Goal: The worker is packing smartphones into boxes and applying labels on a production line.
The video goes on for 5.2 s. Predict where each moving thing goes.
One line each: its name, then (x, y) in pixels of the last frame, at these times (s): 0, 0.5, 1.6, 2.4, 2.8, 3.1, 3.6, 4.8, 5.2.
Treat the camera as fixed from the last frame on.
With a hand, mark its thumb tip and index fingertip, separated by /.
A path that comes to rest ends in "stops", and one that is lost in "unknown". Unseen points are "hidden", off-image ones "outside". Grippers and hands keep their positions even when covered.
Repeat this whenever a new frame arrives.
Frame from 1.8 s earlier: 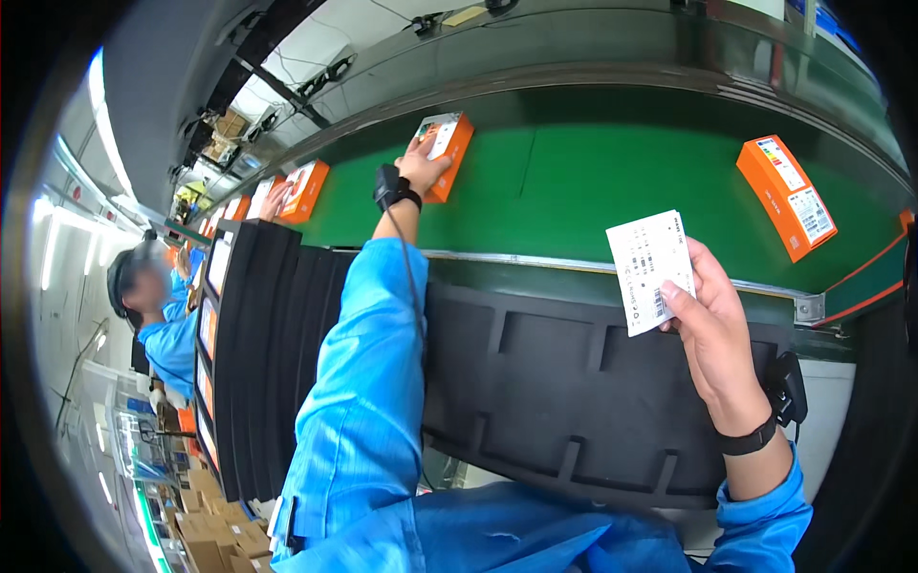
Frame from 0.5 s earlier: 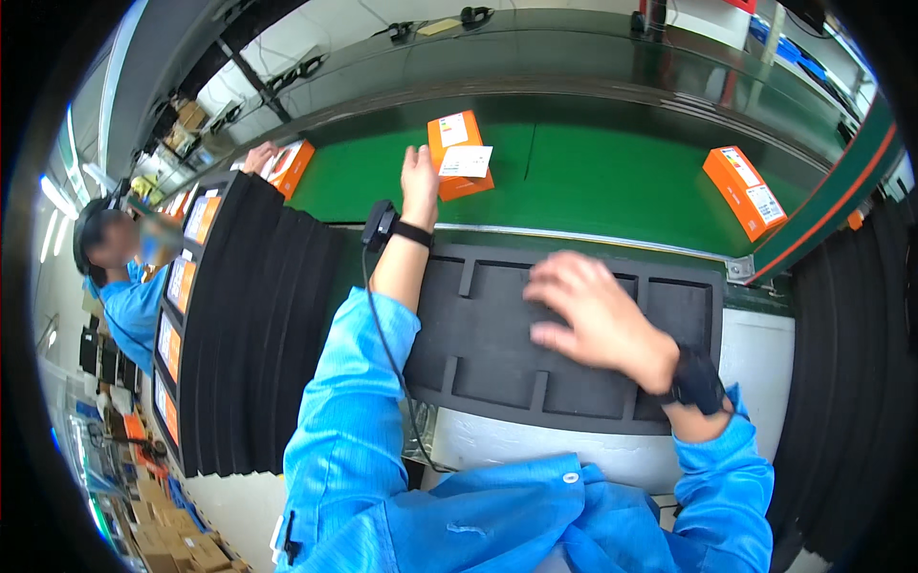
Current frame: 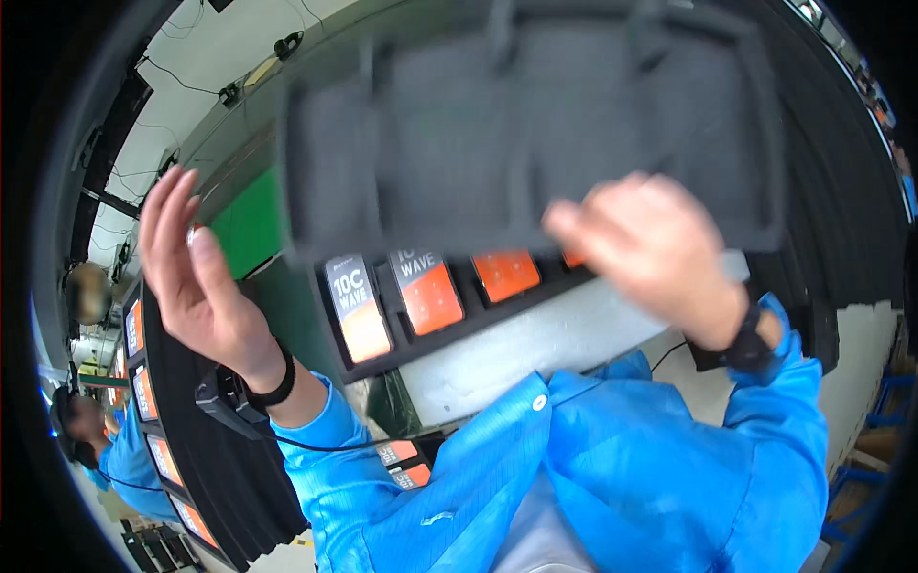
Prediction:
black foam tray: (531, 136) (806, 418) hidden hidden hidden hidden hidden hidden hidden
black foam tray: (459, 301) (443, 243) (470, 256) (459, 258) stops
10C Wave smartphone: (357, 308) (357, 308) (357, 308) (355, 278) (336, 299) (316, 310) (343, 343) (225, 211) (234, 214)
white barcode label: hidden hidden hidden hidden hidden hidden (359, 257) (403, 297) (412, 304)
left hand: (195, 222)/(186, 175) (280, 300)/(278, 287) (364, 324)/(339, 319) (398, 297)/(338, 287) (391, 299)/(312, 308) (378, 303)/(300, 326) (399, 331)/(322, 356) (231, 223)/(218, 229) (236, 222)/(217, 233)
right hand: (597, 244)/(566, 214) (775, 424)/(789, 427) (777, 288)/(784, 279) (402, 212)/(395, 214) (382, 266)/(371, 253) (389, 271)/(374, 252) (366, 244)/(364, 234) (435, 281)/(424, 273) (437, 294)/(427, 282)

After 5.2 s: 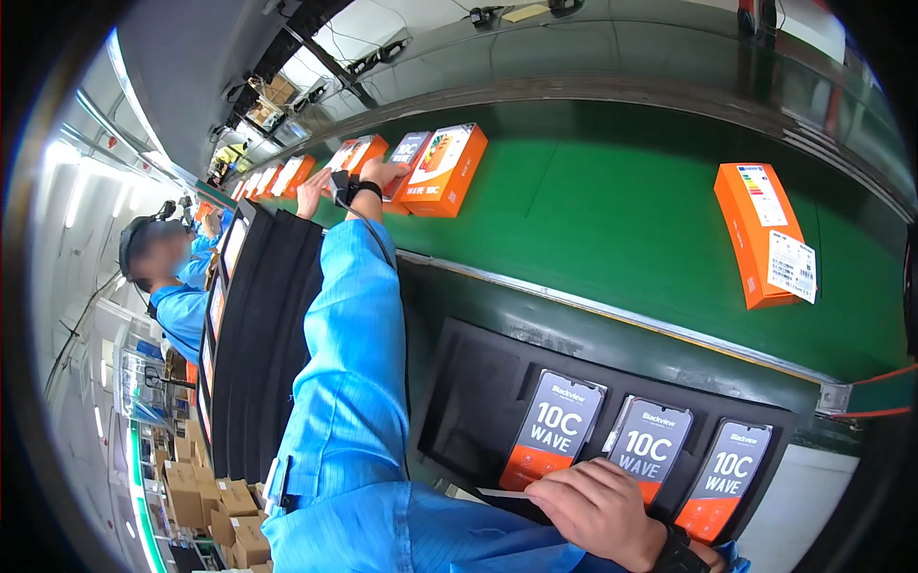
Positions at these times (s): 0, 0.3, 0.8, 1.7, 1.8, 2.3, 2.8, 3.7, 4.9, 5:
10C Wave smartphone: (407, 158) (417, 148) (426, 163) (426, 163) (426, 163) (470, 155) (479, 161) (484, 167) hidden hidden
white barcode label: (505, 494) (500, 499) (497, 494) (526, 503) (533, 495) (553, 497) (546, 500) (549, 499) hidden hidden
orange box lid: (445, 169) (445, 169) (445, 169) (519, 196) (529, 201) (529, 201) (529, 201) (613, 200) (530, 172) (539, 174)
orange box base: (397, 193) (397, 193) (397, 193) (397, 193) (397, 193) (474, 170) (482, 174) (498, 205) stops
left hand: (407, 166)/(383, 161) (438, 146)/(422, 146) (433, 166)/(429, 151) (567, 185)/(532, 151) (531, 165)/(496, 137) (486, 143)/(464, 126) (497, 144)/(496, 124) (660, 187)/(629, 146) (548, 163)/(519, 127) (552, 172)/(521, 132)
right hand: (536, 500)/(536, 489) (534, 504)/(535, 495) (530, 504)/(534, 496) (539, 521)/(536, 516) (544, 513)/(541, 511) (556, 504)/(555, 500) (562, 504)/(559, 500) (540, 507)/(536, 499) (524, 530)/(517, 520) (525, 531)/(518, 523)

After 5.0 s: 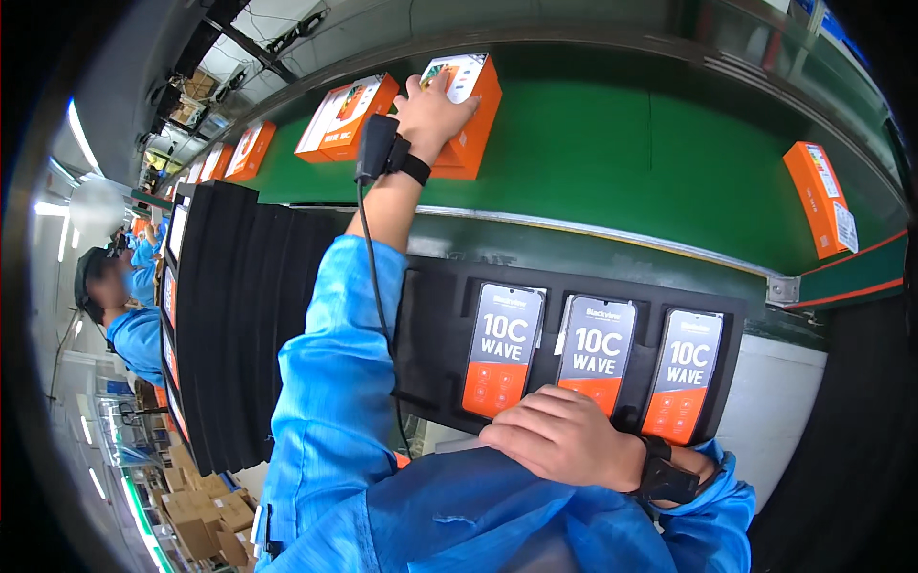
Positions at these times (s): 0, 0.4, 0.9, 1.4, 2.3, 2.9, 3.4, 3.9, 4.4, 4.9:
10C Wave smartphone: (503, 351) (503, 351) (503, 351) (503, 351) (353, 169) (379, 106) (368, 109) hidden hidden hidden
white barcode label: hidden hidden (649, 177) (574, 96) (634, 130) stops
white barcode label: hidden hidden hidden hidden (508, 301) (476, 318) (455, 316) (460, 315) (449, 313) (449, 310)
orange box lid: (462, 105) (486, 118) (529, 125) (549, 124) stops
orange box base: (456, 162) (483, 167) hidden hidden hidden hidden hidden hidden hidden hidden
orange box lid: (359, 117) (359, 117) (359, 117) (359, 117) (359, 117) (359, 117) (427, 106) (431, 58) (411, 92) (429, 101)
left hand: (477, 107)/(445, 76) (502, 120)/(473, 86) (514, 109)/(509, 107) (514, 378)/(478, 315) (378, 176)/(322, 133) (389, 107)/(372, 98) (447, 102)/(410, 76) (445, 92)/(428, 51) (412, 110)/(401, 72) (433, 102)/(420, 75)
right hand: (501, 443)/(492, 434) (507, 432)/(502, 423) (660, 171)/(652, 147) (563, 117)/(562, 86) (506, 352)/(500, 300) (476, 349)/(483, 288) (460, 346)/(465, 286) (467, 332)/(474, 297) (467, 321)/(474, 295) (471, 319)/(474, 293)

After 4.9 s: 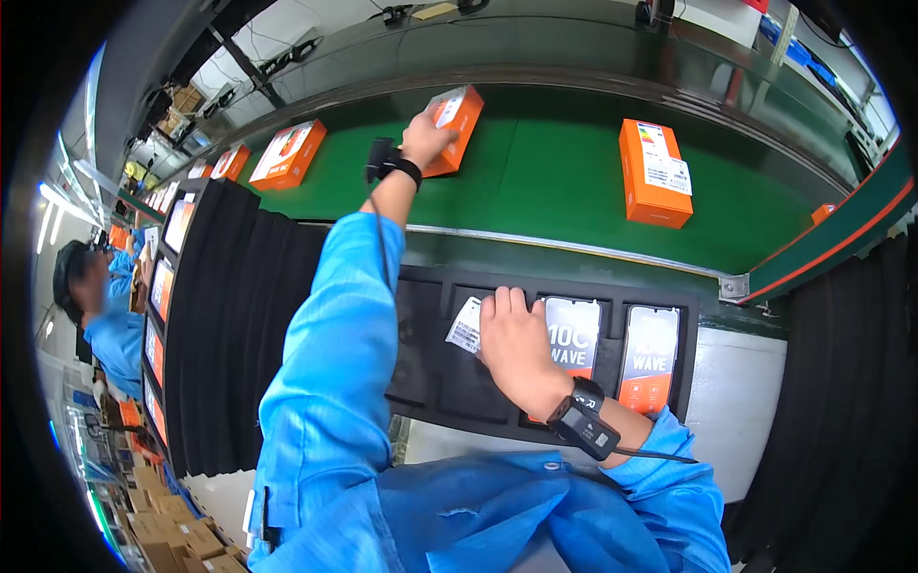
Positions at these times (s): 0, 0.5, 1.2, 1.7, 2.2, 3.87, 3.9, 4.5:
10C Wave smartphone: (569, 344) (569, 344) (569, 344) (569, 344) (569, 344) (329, 128) (333, 127) hidden
white barcode label: (468, 325) (474, 322) (507, 135) (611, 161) stops
white barcode label: hidden hidden hidden hidden hidden (591, 316) (588, 313) (551, 331)
orange box lid: (452, 129) (488, 140) stops
orange box lid: (296, 155) (296, 155) (296, 155) (296, 155) (296, 155) (296, 155) (296, 155) (374, 129)
left hand: (453, 131)/(439, 104) (418, 174)/(416, 152) (478, 231)/(488, 220) (513, 348)/(511, 356) (516, 359)/(534, 338) (310, 127)/(306, 133) (316, 123)/(312, 129) (394, 141)/(368, 125)
right hand: (495, 331)/(497, 306) (492, 342)/(496, 314) (497, 128)/(490, 94) (613, 287)/(615, 280) (622, 303)/(622, 301) (601, 376)/(605, 331) (601, 373)/(606, 329) (575, 371)/(578, 327)

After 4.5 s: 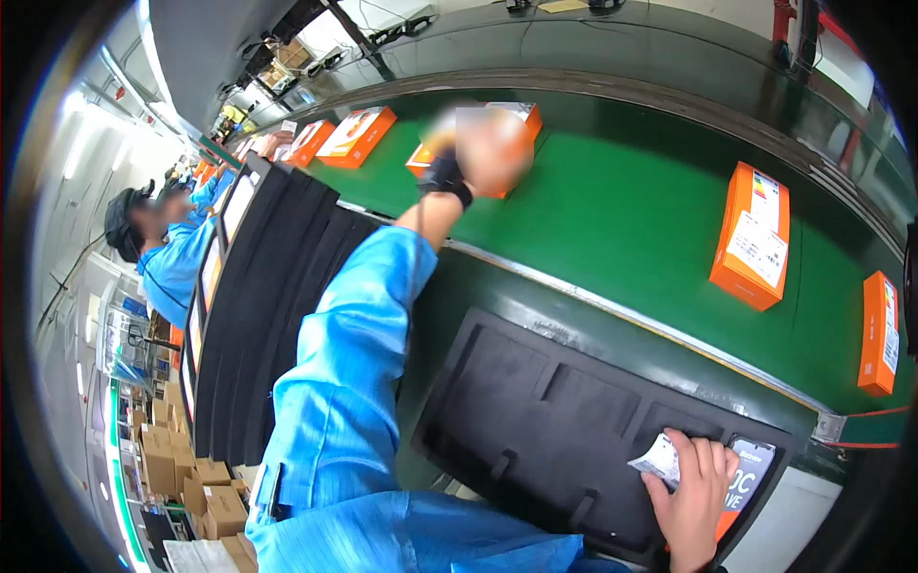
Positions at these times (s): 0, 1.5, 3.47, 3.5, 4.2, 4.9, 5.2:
10C Wave smartphone: (740, 484) (740, 484) (711, 501) (710, 501) (429, 141) (374, 108) (392, 120)
white barcode label: (658, 460) (653, 450) (581, 172) stops
white barcode label: hidden hidden (718, 454) (718, 456) (723, 487) (729, 483) (719, 475)
orange box lid: (509, 140) (509, 141) (590, 172) stops
left hand: (524, 152)/(495, 125) (497, 127)/(496, 105) (701, 493)/(705, 493) (700, 494)/(705, 493) (397, 124)/(408, 124) (359, 97)/(358, 100) (373, 103)/(366, 108)
right hand: (655, 477)/(677, 438) (650, 472)/(673, 431) (817, 439)/(819, 423) (815, 442)/(816, 426) (718, 500)/(752, 470) (733, 489)/(756, 472) (726, 482)/(747, 467)

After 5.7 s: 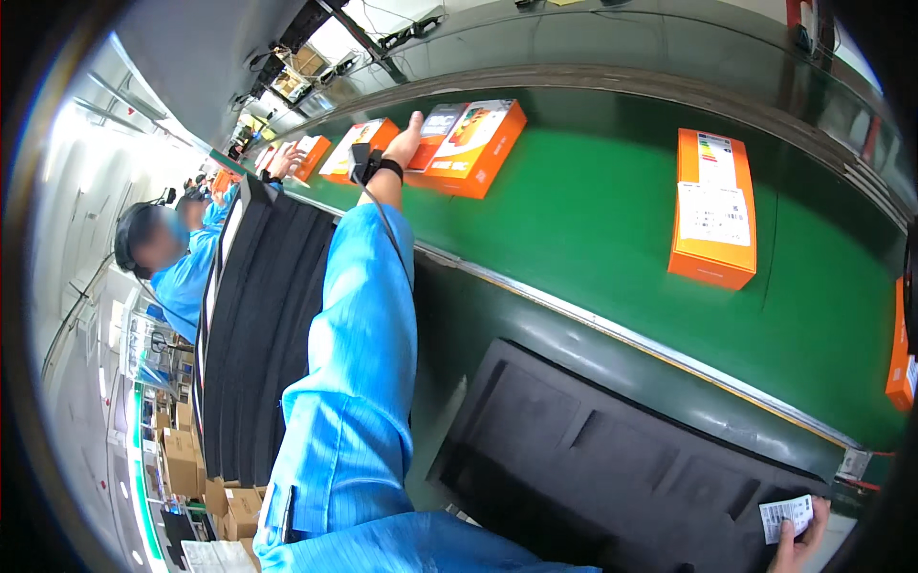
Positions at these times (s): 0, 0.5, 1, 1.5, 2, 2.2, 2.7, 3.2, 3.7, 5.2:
black foam tray: (624, 473) (624, 473) (624, 473) (624, 473) (624, 473) (624, 473) (624, 473) (565, 499) hidden hidden
white barcode label: (786, 517) (770, 512) (754, 505) (742, 505) (737, 505) (671, 526) (453, 211) (453, 160) (396, 257) (396, 257)
orange box lid: (478, 146) (488, 146) (411, 131) (441, 140) (455, 164) stops
left hand: (422, 112)/(411, 134) (503, 150)/(467, 136) (431, 132)/(420, 106) (457, 140)/(444, 121) (399, 140)/(403, 136) (458, 222)/(475, 187) (444, 190)/(453, 190) (453, 147)/(460, 135) (583, 260)/(606, 254) (196, 418)/(209, 399)
right hand: (790, 519)/(807, 499) (773, 517)/(801, 489) (761, 503)/(784, 479) (758, 502)/(781, 481) (770, 492)/(786, 474) (732, 496)/(751, 470) (664, 524)/(697, 498) outside unknown

